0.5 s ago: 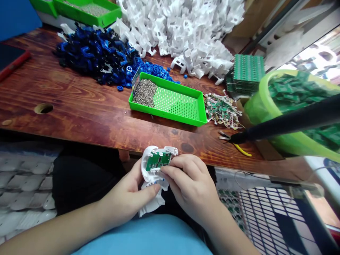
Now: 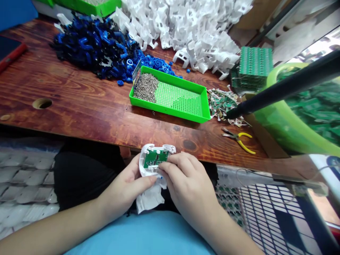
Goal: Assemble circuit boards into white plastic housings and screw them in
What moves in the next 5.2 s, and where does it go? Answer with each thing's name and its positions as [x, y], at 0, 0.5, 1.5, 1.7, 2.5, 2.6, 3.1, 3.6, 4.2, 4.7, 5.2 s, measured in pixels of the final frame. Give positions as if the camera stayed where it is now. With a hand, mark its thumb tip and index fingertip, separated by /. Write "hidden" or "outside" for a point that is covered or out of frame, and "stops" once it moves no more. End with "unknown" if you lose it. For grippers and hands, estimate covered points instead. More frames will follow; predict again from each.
white plastic housing: [154, 177] [149, 181] [141, 190] [131, 193] [103, 192] [102, 192] [117, 182] [136, 170] [135, 169] [136, 174] [138, 175]
rectangular green circuit board: [156, 158] [152, 160] [148, 166] [138, 168] [110, 170] [110, 169] [120, 157] [135, 148] [130, 150] [136, 152] [137, 153]
round blue plastic button: [121, 83] [121, 83] [121, 83] [121, 83] hidden hidden hidden [146, 171] [144, 170] [137, 179] [138, 181]
left hand: [158, 173]/[158, 153] [156, 161]/[158, 156] [151, 169]/[153, 159] [145, 180]/[146, 164] [91, 196]/[119, 168] [91, 197]/[120, 169] [112, 171]/[127, 156] [132, 159]/[138, 144] [135, 168]/[132, 145] [137, 187]/[141, 151] [149, 186]/[141, 151]
right hand: [164, 169]/[160, 166] [169, 164]/[171, 149] [152, 169]/[153, 155] [144, 167]/[141, 162] [110, 85]/[111, 90] [108, 82]/[109, 87] [120, 195]/[118, 191] [159, 170]/[153, 166] [151, 172]/[150, 171] [143, 187]/[140, 181] [146, 185]/[142, 180]

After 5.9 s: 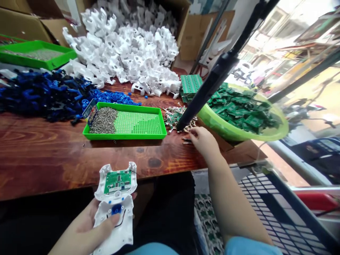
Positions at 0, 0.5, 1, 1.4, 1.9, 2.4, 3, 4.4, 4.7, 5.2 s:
white plastic housing: [116, 203] [122, 205] [115, 207] [110, 206] [111, 203] [105, 202] [109, 204] [100, 204] [105, 205] [110, 219]
rectangular green circuit board: [118, 181] [122, 181] [113, 182] [109, 182] [110, 180] [99, 182] [106, 186] [95, 183] [100, 185] [109, 193]
round blue plastic button: [116, 209] [121, 212] [115, 213] [110, 211] [112, 209] [107, 209] hidden hidden [102, 221] [109, 226]
small circuit board with wire: hidden hidden hidden [179, 155] [178, 156] [169, 200] [112, 214] [118, 221] [117, 219] [143, 199]
left hand: [120, 208]/[122, 189] [127, 212]/[121, 187] [120, 215]/[115, 191] [119, 211]/[114, 191] [116, 213]/[112, 184] [108, 216]/[70, 180] [113, 221]/[122, 201] [101, 229]/[111, 219] [106, 227]/[114, 216] [109, 240]/[103, 186]

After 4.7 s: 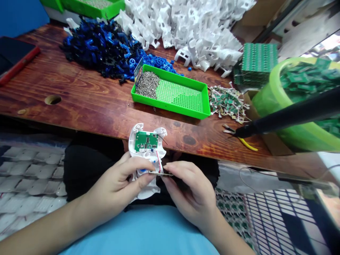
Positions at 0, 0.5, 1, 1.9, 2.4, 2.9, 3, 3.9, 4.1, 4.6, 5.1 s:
white plastic housing: [146, 159] [152, 172] [160, 134] [163, 130] stops
rectangular green circuit board: [146, 142] [155, 150] [160, 120] [165, 119] stops
round blue plastic button: [142, 171] [149, 177] [158, 140] [161, 135] stops
small circuit board with wire: [160, 174] [190, 167] [213, 132] [199, 129] [199, 128] [198, 128] [198, 128] [201, 128] [202, 128] [188, 147] [154, 161]
dark plastic insert: hidden hidden hidden hidden hidden hidden hidden [110, 88] [109, 87] [122, 119] [148, 181]
left hand: [148, 176]/[158, 170] [153, 186]/[151, 143] [170, 156]/[151, 111] [143, 107]/[137, 95] [117, 87]/[115, 85] [116, 89]/[113, 87] [118, 88]/[115, 85] [110, 92]/[109, 89] [114, 93]/[109, 92] [142, 195]/[145, 194] [146, 189]/[150, 179]
right hand: [169, 179]/[165, 168] [196, 176]/[205, 173] [214, 142]/[222, 137] [198, 136]/[202, 127] [200, 135]/[203, 127] [199, 135]/[201, 128] [200, 136]/[202, 128] [202, 136]/[207, 129] [202, 135]/[207, 128] [192, 155]/[205, 143] [160, 171]/[164, 161]

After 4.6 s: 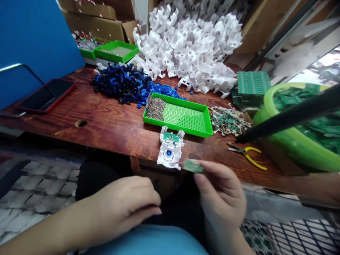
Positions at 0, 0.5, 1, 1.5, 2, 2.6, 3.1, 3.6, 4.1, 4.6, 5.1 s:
small circuit board with wire: [193, 166] [164, 179] [165, 178] [164, 184] [165, 185] [160, 180] [157, 180] [157, 180] [159, 184] [160, 207] [161, 216]
dark plastic insert: [135, 140] [158, 198] [161, 189] [159, 191] [158, 188] [157, 186] [154, 186] [156, 187] [159, 192] [154, 211] [153, 220]
left hand: [153, 212]/[156, 212] [157, 207]/[160, 196] [160, 189]/[162, 176] [157, 187]/[158, 179] [157, 189]/[159, 179] [157, 184]/[158, 174] [156, 180]/[155, 177] [154, 180]/[154, 174] [157, 189]/[161, 183] [148, 213]/[163, 203] [145, 222]/[165, 208]
right hand: [197, 175]/[207, 164] [169, 190]/[172, 179] [171, 188]/[172, 177] [172, 194]/[170, 185] [173, 194]/[171, 186] [168, 192]/[164, 185] [164, 191]/[161, 183] [157, 197]/[162, 182] [164, 199]/[166, 187] [170, 213]/[168, 196] [178, 216]/[176, 203]

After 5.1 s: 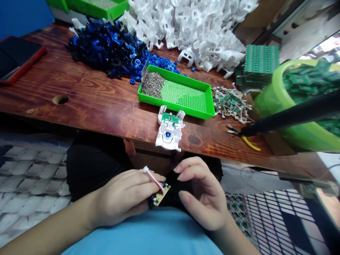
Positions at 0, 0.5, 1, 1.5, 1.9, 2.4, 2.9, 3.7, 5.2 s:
white plastic housing: [169, 130] [169, 130] [169, 130] [169, 130] [169, 130] [169, 130] [169, 130] [170, 128] [163, 139]
rectangular green circuit board: [171, 118] [171, 118] [171, 118] [171, 118] [171, 118] [171, 118] [171, 118] [171, 117] [163, 128]
small circuit board with wire: [161, 195] [162, 205] [164, 202] [162, 204] [165, 209] [161, 171] [162, 165] [172, 135] [162, 151]
dark plastic insert: [154, 200] [153, 212] [158, 203] [157, 204] [157, 204] [155, 172] [158, 169] [174, 139] [161, 156]
left hand: [145, 201]/[166, 188] [146, 212]/[169, 195] [147, 201]/[175, 194] [147, 200]/[173, 197] [147, 204]/[172, 204] [160, 174]/[162, 173] [163, 168]/[164, 166] [159, 133]/[176, 147] [168, 158]/[171, 151]
right hand: [180, 195]/[179, 183] [174, 199]/[171, 196] [177, 204]/[172, 198] [168, 211]/[166, 204] [174, 191]/[160, 180] [163, 191]/[166, 170] [163, 181]/[166, 160] [175, 145]/[172, 129] [171, 160]/[168, 156]

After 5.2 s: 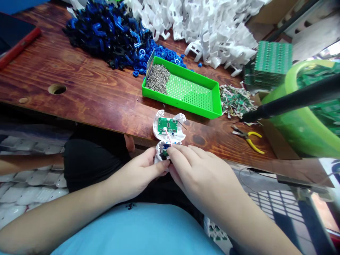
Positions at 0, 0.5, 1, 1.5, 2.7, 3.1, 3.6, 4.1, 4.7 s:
white plastic housing: [167, 138] [165, 142] [161, 148] [159, 148] [170, 160] [176, 161] [170, 152] [171, 158] [170, 157]
rectangular green circuit board: [168, 126] [164, 126] [159, 135] [157, 135] [173, 143] [179, 146] [172, 133] [175, 138] [174, 139]
small circuit board with wire: [166, 151] [164, 154] [165, 158] [162, 157] [169, 171] [170, 172] [166, 161] [167, 166] [166, 165]
dark plastic insert: [165, 156] [165, 161] [166, 166] [163, 163] hidden hidden [167, 168] [168, 172] [165, 171]
left hand: [172, 158]/[175, 150] [171, 164]/[173, 146] [170, 170]/[169, 159] [166, 167]/[169, 155] [156, 178]/[168, 159] [158, 180]/[171, 163] [165, 165]/[167, 147] [162, 171]/[164, 146] [161, 170]/[167, 149]
right hand: [176, 161]/[172, 157] [171, 165]/[167, 154] [170, 171]/[168, 158] [169, 169]/[164, 157] [164, 175]/[167, 157] [162, 175]/[163, 162] [173, 171]/[169, 155] [177, 172]/[169, 161] [172, 167]/[169, 155]

